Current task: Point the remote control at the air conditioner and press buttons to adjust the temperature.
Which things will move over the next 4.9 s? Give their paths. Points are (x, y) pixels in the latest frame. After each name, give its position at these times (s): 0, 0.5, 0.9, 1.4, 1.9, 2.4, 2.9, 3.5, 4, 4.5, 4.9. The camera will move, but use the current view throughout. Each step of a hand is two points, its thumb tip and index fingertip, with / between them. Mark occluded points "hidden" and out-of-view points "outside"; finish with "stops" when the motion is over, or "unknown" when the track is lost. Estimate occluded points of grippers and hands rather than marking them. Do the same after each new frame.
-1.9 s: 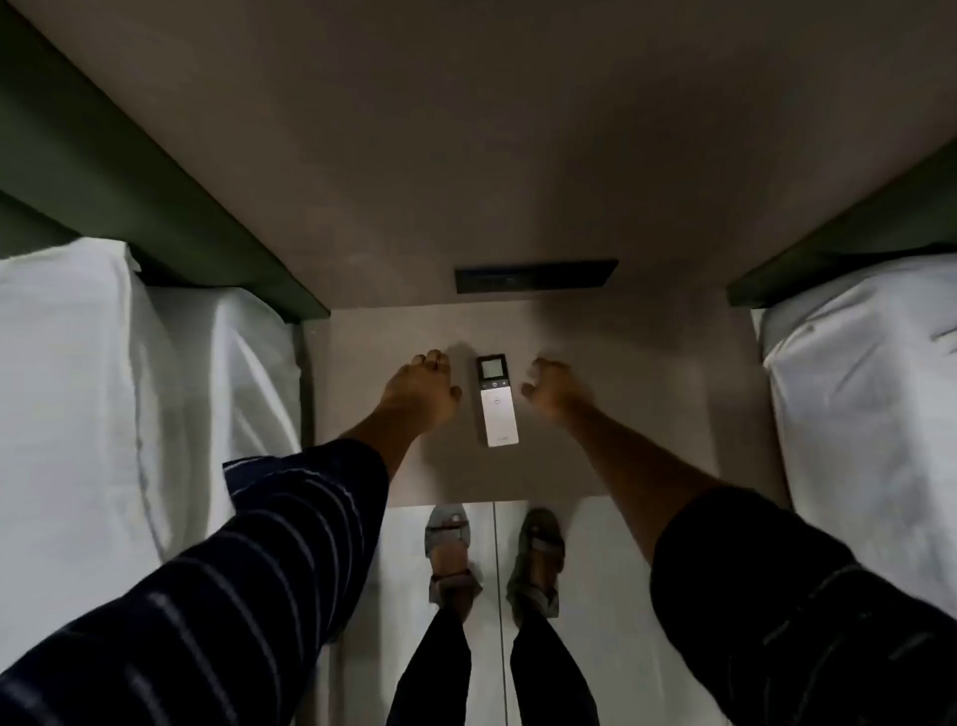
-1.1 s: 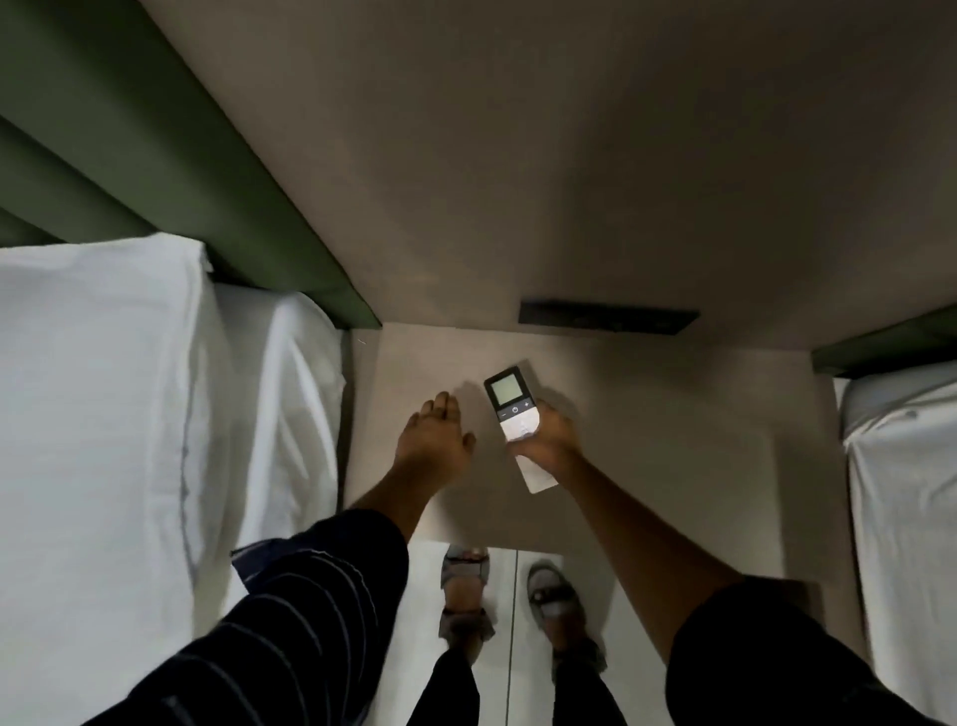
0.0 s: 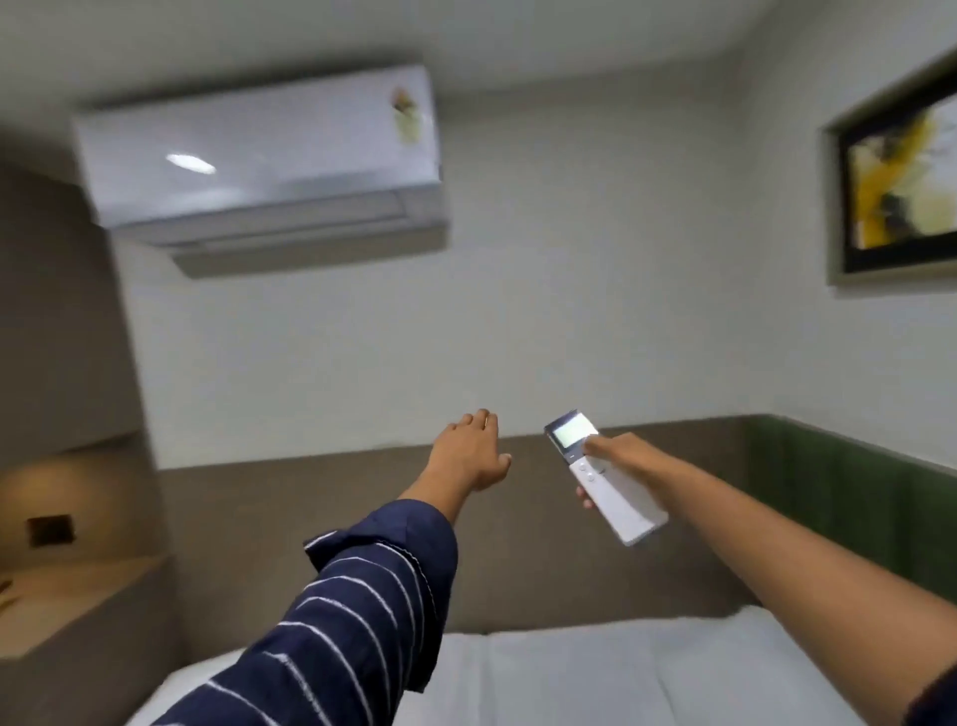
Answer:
white air conditioner remote: (606, 477) (359, 305) (342, 300) (351, 294) (344, 300) (323, 302) (307, 296) (302, 297) (288, 291) stops
left hand: (494, 444)/(479, 401) (249, 296)/(235, 260) (234, 282)/(218, 246) (249, 281)/(231, 243) (242, 288)/(222, 249) (225, 286)/(204, 246) (208, 282)/(185, 240) (209, 280)/(187, 238) (208, 276)/(186, 235) (201, 278)/(179, 235) (197, 278)/(175, 236)
right hand: (574, 446)/(568, 464) (334, 287)/(329, 302) (320, 285)/(316, 297) (330, 281)/(327, 291) (325, 283)/(318, 297) (305, 291)/(292, 307) (291, 292)/(283, 295) (287, 289)/(276, 293) (274, 284)/(264, 288) (271, 281)/(259, 287) (266, 282)/(256, 287)

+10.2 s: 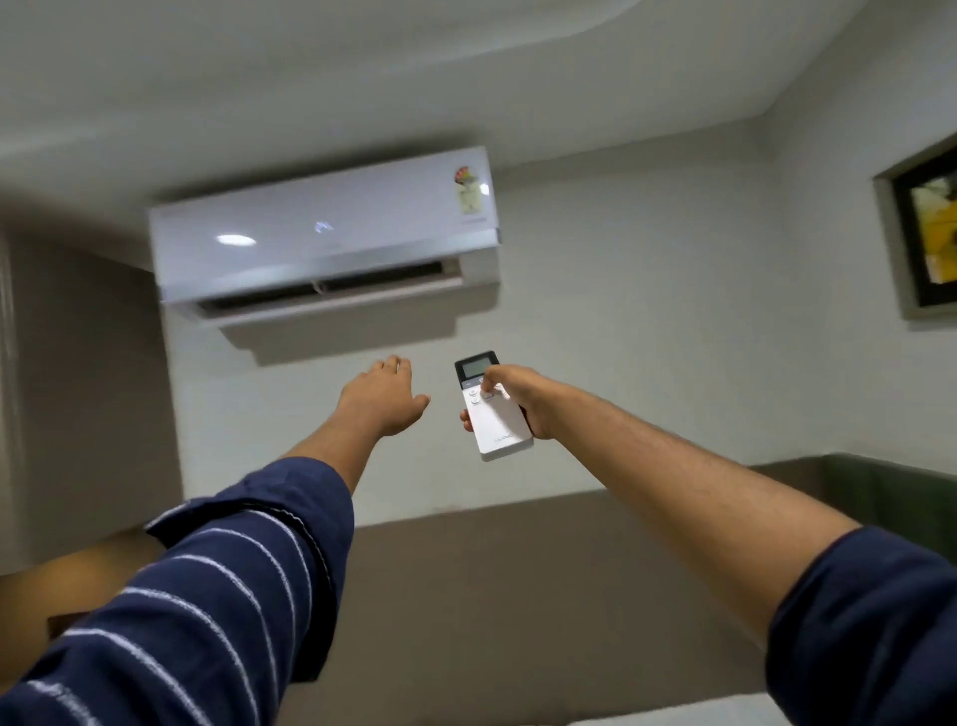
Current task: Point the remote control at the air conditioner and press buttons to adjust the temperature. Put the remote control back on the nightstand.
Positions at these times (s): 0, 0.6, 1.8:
white air conditioner remote: (493, 404) outside hidden
left hand: (429, 393)/(407, 357) (869, 530)/(826, 475) unknown
right hand: (495, 401)/(482, 405) outside unknown

